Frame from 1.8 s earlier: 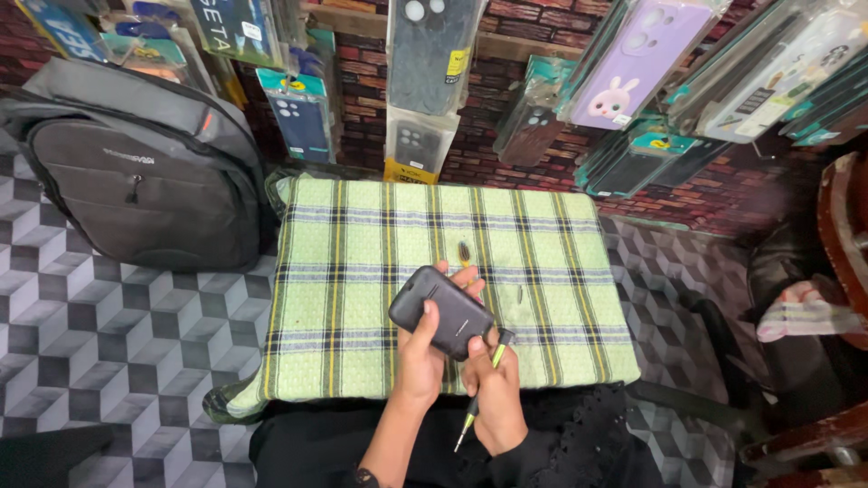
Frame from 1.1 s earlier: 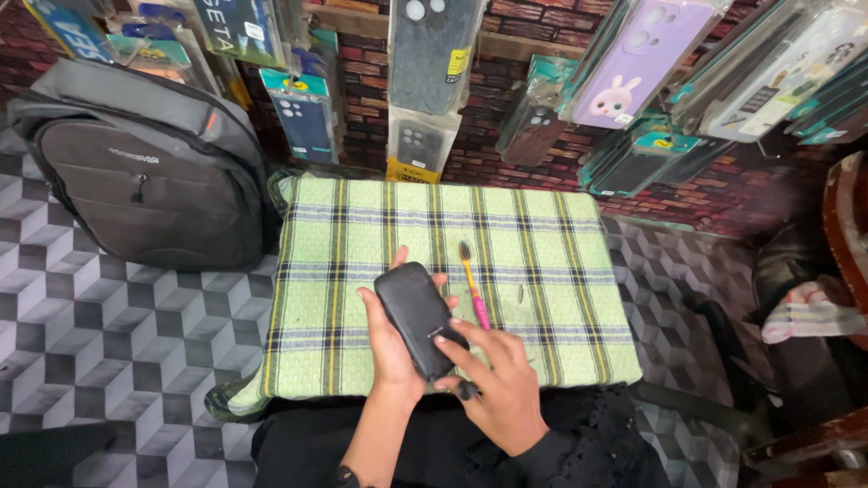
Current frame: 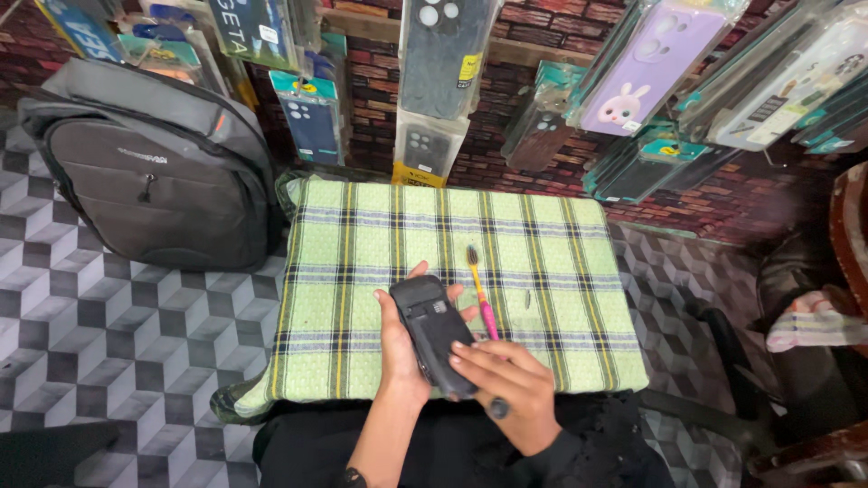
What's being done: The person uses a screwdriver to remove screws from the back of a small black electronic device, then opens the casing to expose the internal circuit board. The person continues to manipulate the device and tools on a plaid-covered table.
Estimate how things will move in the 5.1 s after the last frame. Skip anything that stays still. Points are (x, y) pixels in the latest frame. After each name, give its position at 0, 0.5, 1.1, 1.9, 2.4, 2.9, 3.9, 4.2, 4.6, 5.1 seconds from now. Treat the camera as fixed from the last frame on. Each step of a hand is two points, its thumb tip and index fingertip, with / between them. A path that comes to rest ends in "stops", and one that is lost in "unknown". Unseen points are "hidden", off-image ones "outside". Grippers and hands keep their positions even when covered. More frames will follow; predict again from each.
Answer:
black mobile phone body: (429, 329) (436, 326) (434, 326) (440, 316) stops
black phone back cover: (446, 352) (544, 296) (535, 308) stops
black and green screwdriver: (498, 407) (557, 322) (619, 332) (530, 325) (486, 346) (472, 354) (471, 361) (467, 363) (466, 362) (458, 363)
left hand: (372, 291)/(425, 264) (379, 285)/(428, 256) (387, 282)/(436, 266) (422, 296)/(424, 283) (424, 303)/(423, 283) stops
right hand: (475, 379)/(459, 357) (566, 324)/(548, 294) (600, 298)/(587, 302) (532, 328)/(578, 299) (484, 354)/(506, 328) (474, 361)/(496, 341) (471, 365)/(488, 351) (468, 368)/(486, 352) (464, 367)/(483, 353) (452, 370)/(477, 355)

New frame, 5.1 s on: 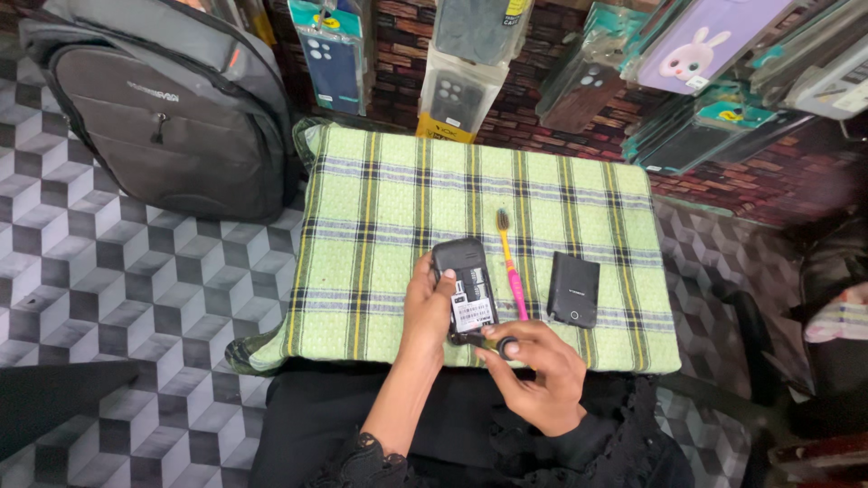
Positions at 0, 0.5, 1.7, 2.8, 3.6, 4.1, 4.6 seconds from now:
black and green screwdriver: (488, 343) (495, 342) (496, 341) (499, 336) (500, 339) (494, 340) (523, 324)
right hand: (479, 349)/(512, 337) (488, 357)/(520, 343) (487, 349)/(519, 338) (483, 357)/(522, 334) (492, 347)/(524, 331) (476, 350)/(512, 339) (514, 338)/(569, 309)

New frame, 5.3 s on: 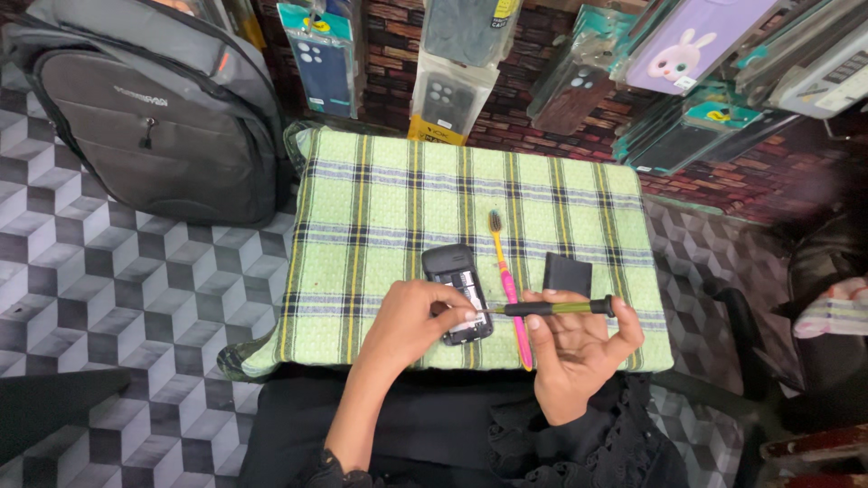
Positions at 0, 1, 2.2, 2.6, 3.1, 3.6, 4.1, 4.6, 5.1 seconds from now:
black and green screwdriver: (551, 308) (495, 330) (486, 336) (485, 345) (489, 335) (496, 333) (486, 331) stops
left hand: (471, 313)/(470, 306) (405, 269)/(402, 263) (404, 260)/(408, 256) (405, 261)/(408, 256) (408, 262)/(410, 256) (413, 265)/(415, 259) (431, 279)/(430, 266) (427, 270)/(428, 263) (428, 269)/(430, 261)
right hand: (533, 320)/(609, 296) (483, 345)/(514, 316) (479, 347)/(504, 327) (480, 353)/(505, 342) (483, 346)/(510, 329) (496, 341)/(528, 327) (480, 339)/(515, 324) (469, 339)/(502, 332) (485, 338)/(500, 319)

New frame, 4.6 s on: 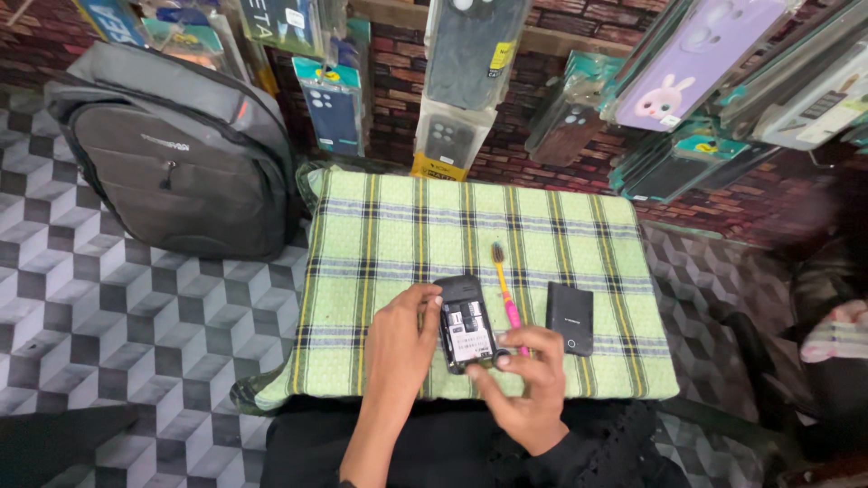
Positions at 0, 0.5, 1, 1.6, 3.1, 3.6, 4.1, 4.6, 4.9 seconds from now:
black and green screwdriver: (491, 358) (492, 354) (490, 354) (487, 353) (491, 351) (496, 353) (532, 336) stops
left hand: (434, 299)/(434, 292) (434, 299)/(436, 291) (431, 298)/(432, 290) (430, 299)/(431, 291) (429, 296)/(431, 289) (429, 294)/(433, 287) (457, 361)/(464, 350) (459, 367)/(455, 363) (456, 373)/(453, 360)
right hand: (476, 366)/(507, 358) (491, 365)/(504, 346) (489, 362)/(504, 339) (487, 365)/(499, 343) (484, 366)/(504, 341) (493, 366)/(514, 342) (523, 348)/(564, 327) stops

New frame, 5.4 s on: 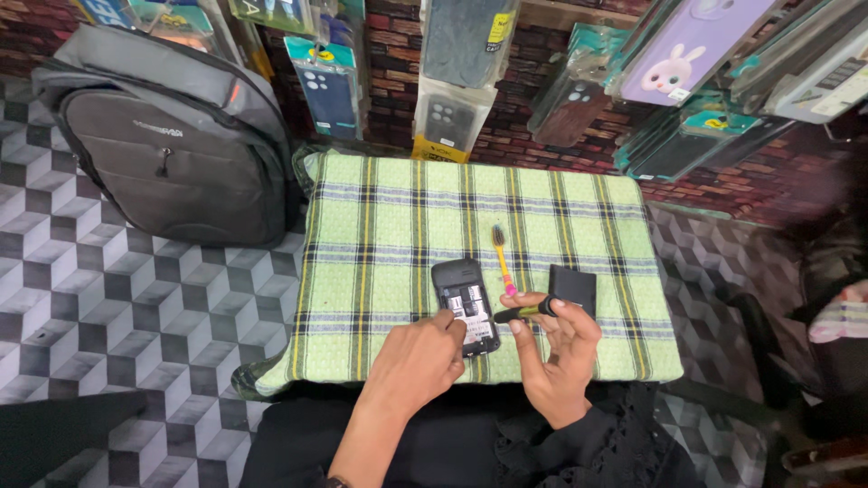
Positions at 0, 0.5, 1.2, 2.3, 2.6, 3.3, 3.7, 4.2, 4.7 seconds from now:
black and green screwdriver: (523, 312) (523, 309) (516, 307) (519, 309) (521, 311) (495, 328) (489, 331) (523, 325) (491, 336)
left hand: (454, 356)/(449, 346) (460, 360)/(452, 341) (457, 355)/(450, 328) (418, 310)/(417, 307) (413, 306)/(412, 303) (428, 319)/(425, 308) (426, 318)/(423, 307) (458, 345)/(459, 332) (415, 306)/(419, 302)
right hand: (515, 325)/(551, 301) (514, 322)/(550, 295) (508, 322)/(538, 290) (509, 323)/(543, 291) (510, 324)/(546, 293) (489, 343)/(521, 313) (485, 345)/(512, 315) (513, 337)/(567, 309) (485, 351)/(511, 321)

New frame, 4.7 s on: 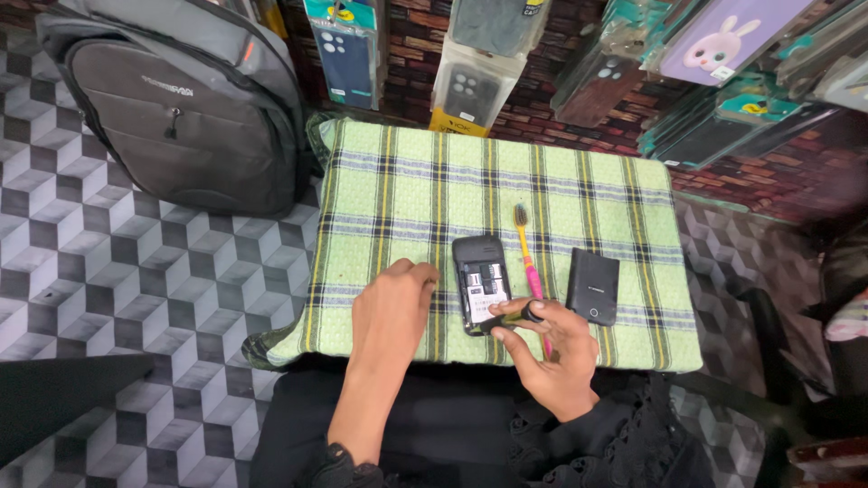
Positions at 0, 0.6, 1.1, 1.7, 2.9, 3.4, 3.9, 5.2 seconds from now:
left hand: (430, 282)/(433, 278) (417, 264)/(420, 256) (417, 263)/(420, 255) (417, 264)/(420, 255) (420, 264)/(423, 255) (422, 264)/(423, 256) (421, 264)/(423, 257) (457, 259)/(458, 248)
right hand: (500, 332)/(532, 302) (495, 335)/(520, 306) (490, 338)/(515, 318) (493, 337)/(520, 318) (495, 336)/(517, 322) (488, 338)/(511, 323) (502, 333)/(509, 317) (491, 331)/(524, 318)

